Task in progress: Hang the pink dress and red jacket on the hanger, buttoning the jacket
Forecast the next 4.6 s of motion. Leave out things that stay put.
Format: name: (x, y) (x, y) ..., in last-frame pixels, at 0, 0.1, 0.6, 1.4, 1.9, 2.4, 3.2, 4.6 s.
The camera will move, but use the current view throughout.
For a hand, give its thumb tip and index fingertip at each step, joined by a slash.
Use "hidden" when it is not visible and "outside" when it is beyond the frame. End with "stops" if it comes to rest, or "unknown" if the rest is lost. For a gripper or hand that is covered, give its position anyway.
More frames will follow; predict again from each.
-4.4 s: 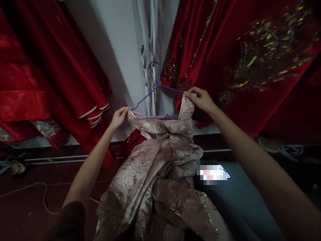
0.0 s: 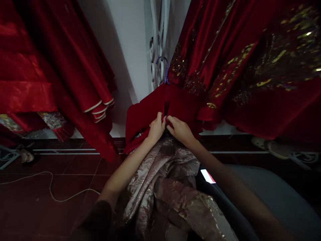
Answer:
left hand: (164, 119)/(163, 116) (166, 122)/(167, 116) (164, 123)/(159, 121) (167, 125)/(167, 122) (167, 124)/(169, 123) (168, 122)/(167, 123) (163, 132)/(167, 123) (147, 128)/(147, 125)
right hand: (170, 125)/(168, 123) (168, 126)/(166, 121) (169, 124)/(166, 120) (171, 123)/(167, 117) (172, 123)/(169, 116) (172, 123)/(169, 115) (171, 135)/(165, 116) (152, 129)/(149, 124)

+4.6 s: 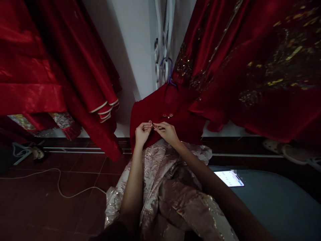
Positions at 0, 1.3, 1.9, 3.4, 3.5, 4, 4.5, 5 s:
left hand: (151, 128)/(150, 125) (149, 142)/(151, 137) (155, 140)/(157, 137) (157, 141)/(156, 139) (157, 141)/(156, 139) (151, 143)/(151, 138) (158, 143)/(155, 140) (158, 141)/(157, 140)
right hand: (155, 130)/(153, 124) (180, 136)/(176, 137) (171, 141)/(171, 138) (159, 138)/(157, 136) (159, 138)/(157, 136) (167, 133)/(166, 130) (163, 139)/(161, 137) (160, 141)/(160, 139)

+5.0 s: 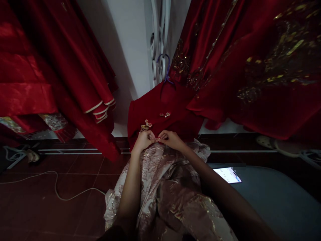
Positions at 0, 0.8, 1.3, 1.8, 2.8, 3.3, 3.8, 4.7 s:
red jacket: (164, 115) (164, 115) (164, 115) (166, 115) (166, 116) (167, 117) (165, 101) hidden
left hand: (157, 141)/(155, 140) (148, 127)/(149, 126) (148, 126)/(149, 127) (164, 123)/(161, 123) (168, 115)/(168, 116) (168, 113)/(167, 111) (139, 106)/(138, 91) unknown
right hand: (159, 141)/(159, 139) (168, 147)/(165, 144) (167, 148)/(165, 145) (178, 153)/(174, 150) (187, 141)/(179, 137) (184, 113)/(177, 109) (176, 100)/(188, 100) (211, 93)/(208, 97)

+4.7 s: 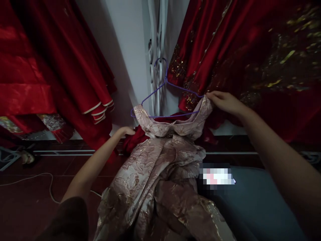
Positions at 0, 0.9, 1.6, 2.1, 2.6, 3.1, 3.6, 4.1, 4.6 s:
purple wire hanger: (166, 98) (166, 98) (166, 98) (162, 100) (160, 99) (162, 99) (159, 99) (156, 100) (161, 99)

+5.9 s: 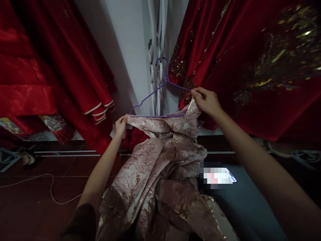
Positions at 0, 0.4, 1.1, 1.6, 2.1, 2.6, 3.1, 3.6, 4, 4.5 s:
red jacket: (133, 138) (133, 138) (133, 138) (133, 138) (136, 138) (135, 137) (128, 131) (137, 117) stops
left hand: (127, 116)/(128, 117) (126, 119)/(127, 118) (125, 119)/(126, 117) (133, 106)/(133, 106) (136, 126)/(135, 124) (136, 131)/(134, 128) (133, 112)/(132, 114) (155, 75)/(153, 82) unknown
right hand: (193, 93)/(190, 94) (194, 91)/(191, 93) (194, 90)/(191, 92) (191, 93)/(189, 95) (187, 96)/(185, 99) (188, 94)/(185, 99) (188, 94)/(186, 98) (181, 100)/(179, 105) (165, 99)/(166, 102) (159, 109)/(160, 105)

